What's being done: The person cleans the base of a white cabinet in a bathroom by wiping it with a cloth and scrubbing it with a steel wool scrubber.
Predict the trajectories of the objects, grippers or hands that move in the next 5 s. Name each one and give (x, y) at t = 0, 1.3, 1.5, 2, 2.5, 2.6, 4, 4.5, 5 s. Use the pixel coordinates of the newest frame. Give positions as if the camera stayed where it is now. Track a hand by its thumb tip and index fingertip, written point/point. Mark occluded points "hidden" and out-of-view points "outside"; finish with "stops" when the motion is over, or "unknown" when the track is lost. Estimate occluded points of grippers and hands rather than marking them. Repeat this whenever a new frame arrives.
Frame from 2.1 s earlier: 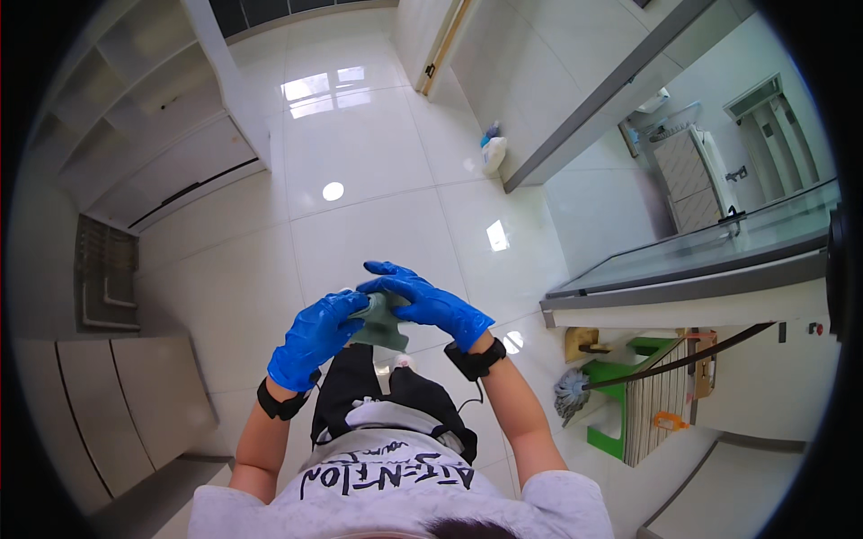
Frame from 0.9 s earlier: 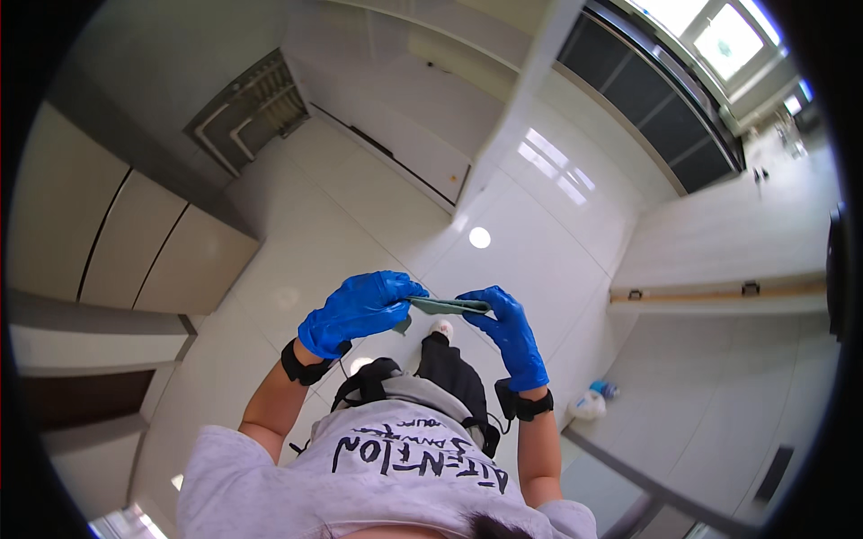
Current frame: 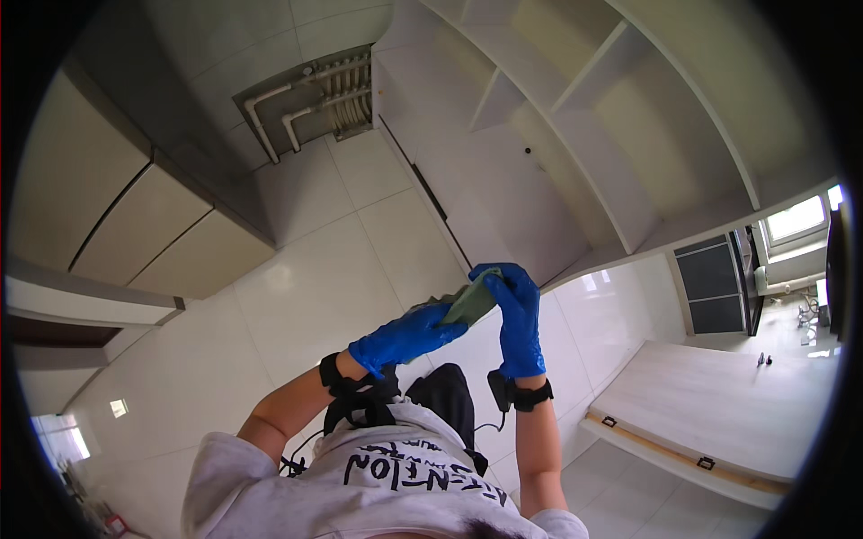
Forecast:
green cleaning cloth: (471, 300) (408, 272) (399, 271) (394, 280) (399, 281) (403, 279) (470, 296) (464, 303) (471, 311)
left hand: (467, 328)/(460, 313) (352, 228)/(373, 231) (343, 229)/(362, 224) (336, 240)/(352, 236) (340, 232)/(349, 222) (363, 244)/(355, 217) outside outside (279, 443)/(280, 408)
right hand: (494, 281)/(485, 273) (479, 288)/(459, 267) (476, 287)/(447, 270) (490, 283)/(445, 276) (492, 288)/(448, 279) (491, 275)/(436, 271) (499, 291)/(484, 273) (496, 301)/(483, 280) (498, 309)/(484, 288)

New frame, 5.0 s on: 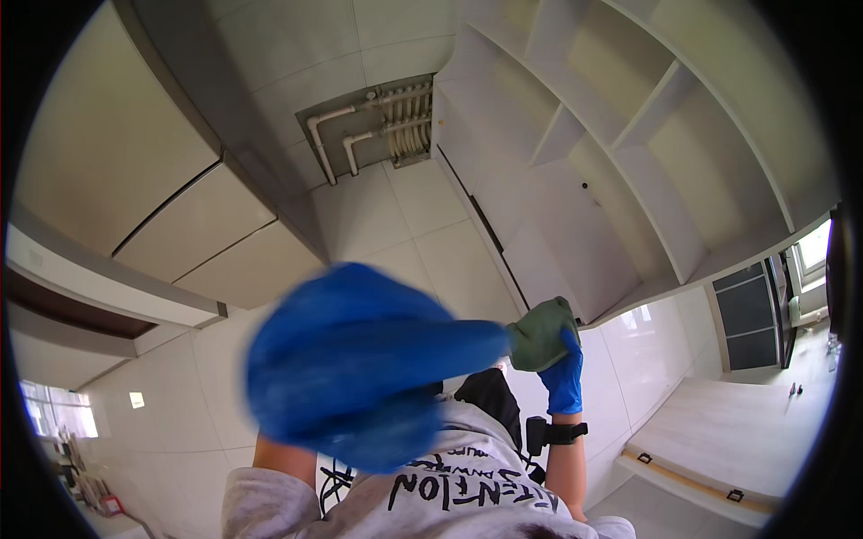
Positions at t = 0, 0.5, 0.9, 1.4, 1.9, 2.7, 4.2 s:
green cleaning cloth: (541, 334) (538, 318) (539, 329) (541, 341) (542, 352) (543, 357) (523, 397)
left hand: (452, 437)/(470, 394) (536, 409)/(547, 390) (495, 380)/(524, 357) (513, 416)/(506, 393) (492, 443)/(485, 419) (460, 443)/(444, 422) (415, 344)/(407, 348)
right hand: (568, 331)/(552, 312) (570, 329)/(555, 310) (570, 328)/(562, 309) (566, 336)/(557, 315) (568, 343)/(551, 332) (569, 350)/(555, 337) (545, 405)/(538, 387)

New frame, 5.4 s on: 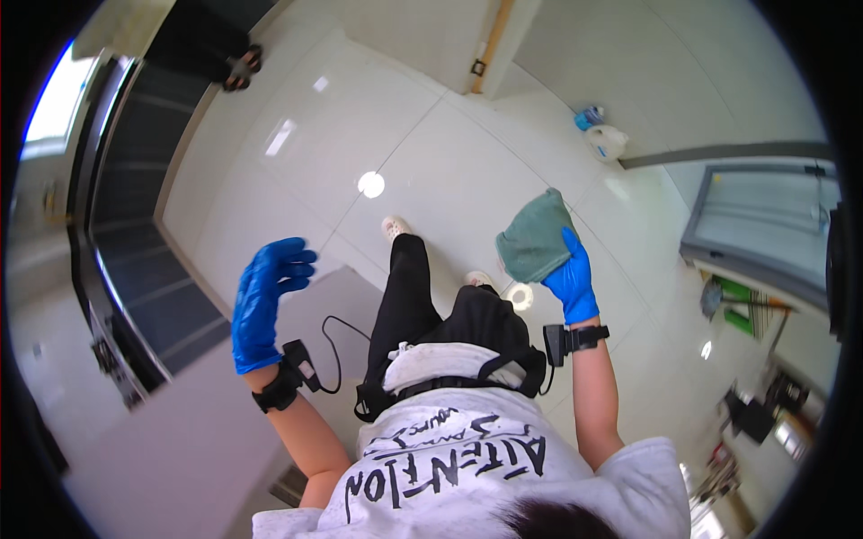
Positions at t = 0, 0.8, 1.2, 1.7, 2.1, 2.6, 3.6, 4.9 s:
green cleaning cloth: hidden (490, 225) (439, 197) (406, 246) (432, 266) (477, 197) (448, 142) (471, 181)
left hand: (271, 252)/(298, 243) (236, 129)/(261, 136) (198, 69)/(222, 77) (264, 32)/(277, 40) (299, 79)/(309, 89) (377, 54)/(358, 33) (365, 36)/(353, 26) (371, 38)/(358, 23)

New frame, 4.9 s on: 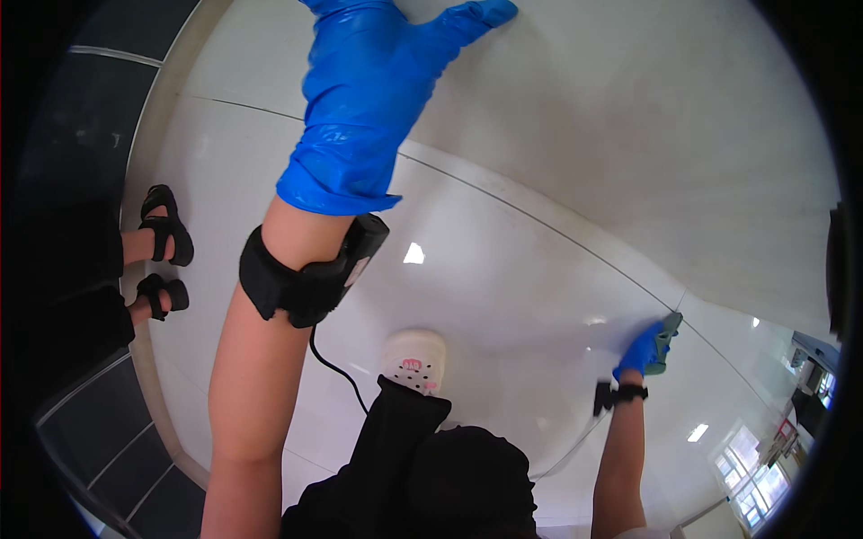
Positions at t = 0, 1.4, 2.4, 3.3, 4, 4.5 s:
green cleaning cloth: (663, 342) (626, 290) (636, 293) (577, 267) (609, 281) (610, 281)
left hand: (505, 8)/outside outside (495, 4)/outside outside (508, 2)/outside (488, 14)/outside
right hand: (655, 317)/(673, 310) (615, 291)/(629, 269) (636, 294)/(643, 274) (582, 271)/(590, 252) (617, 274)/(617, 257) (608, 270)/(611, 250)

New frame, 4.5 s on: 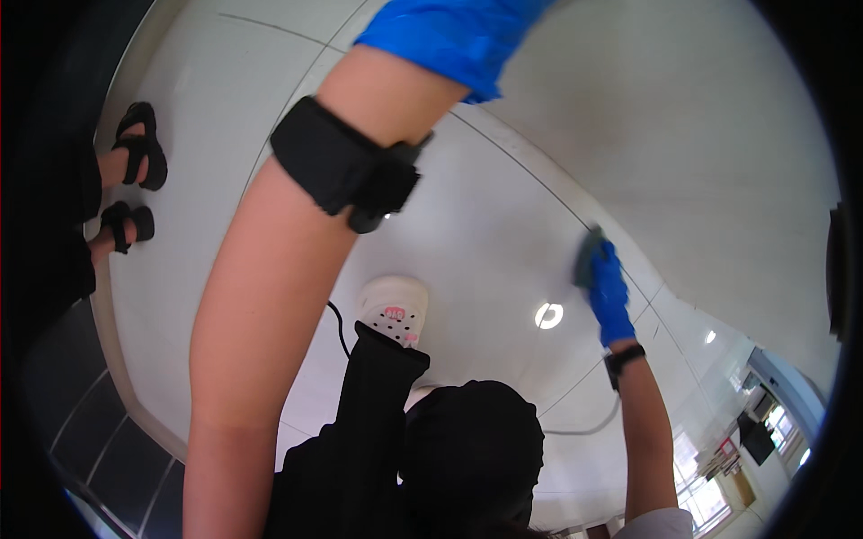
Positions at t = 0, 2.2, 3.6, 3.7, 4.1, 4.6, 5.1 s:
green cleaning cloth: (588, 257) (501, 175) (508, 195) (509, 200) (647, 310) (521, 213) (609, 312)
left hand: outside outside outside outside outside outside (41, 171)/(92, 53)
right hand: (588, 247)/(592, 228) (514, 194)/(507, 159) (493, 196)/(480, 173) (499, 204)/(483, 181) (657, 302)/(650, 297) (520, 228)/(519, 193) (604, 325)/(624, 304)

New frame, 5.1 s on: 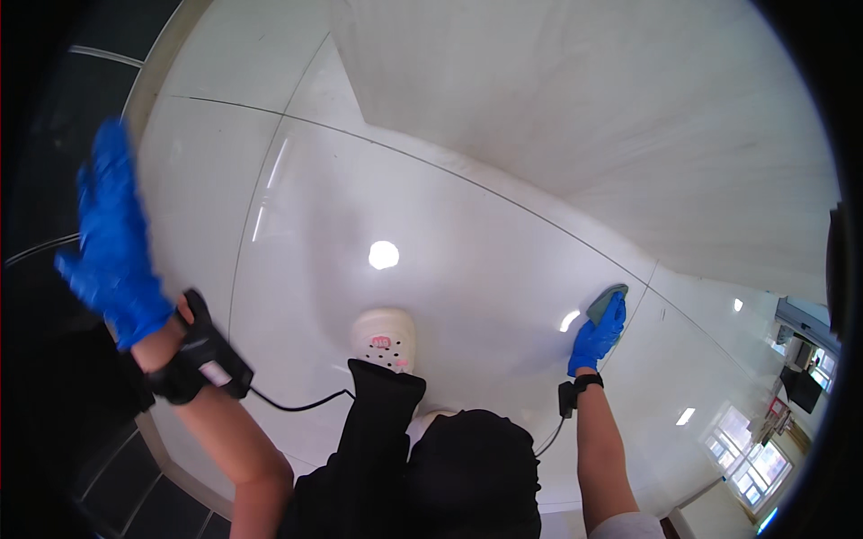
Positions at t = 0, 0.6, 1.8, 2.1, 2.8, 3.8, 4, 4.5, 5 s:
green cleaning cloth: (605, 305) (604, 309) (604, 304) (606, 305) (604, 307) (605, 305) (607, 305) (588, 311) (588, 311)
steel wool scrubber: hidden hidden (359, 150) (410, 150) (430, 154) (358, 140) (440, 159) (511, 242) (559, 217)
left hand: (58, 246)/(83, 153) (112, 426)/(106, 386) (351, 147)/(342, 150) (415, 163)/(403, 146) (435, 167)/(428, 164) (363, 151)/(360, 142) (439, 174)/(441, 161) (499, 258)/(511, 233) (428, 231)/(434, 182)
right hand: (603, 319)/(619, 293) (596, 322)/(616, 294) (598, 313)/(617, 294) (598, 316)/(617, 296) (592, 318)/(611, 295) (598, 318)/(615, 295) (600, 315)/(617, 293) (504, 279)/(534, 243) (561, 225)/(562, 207)

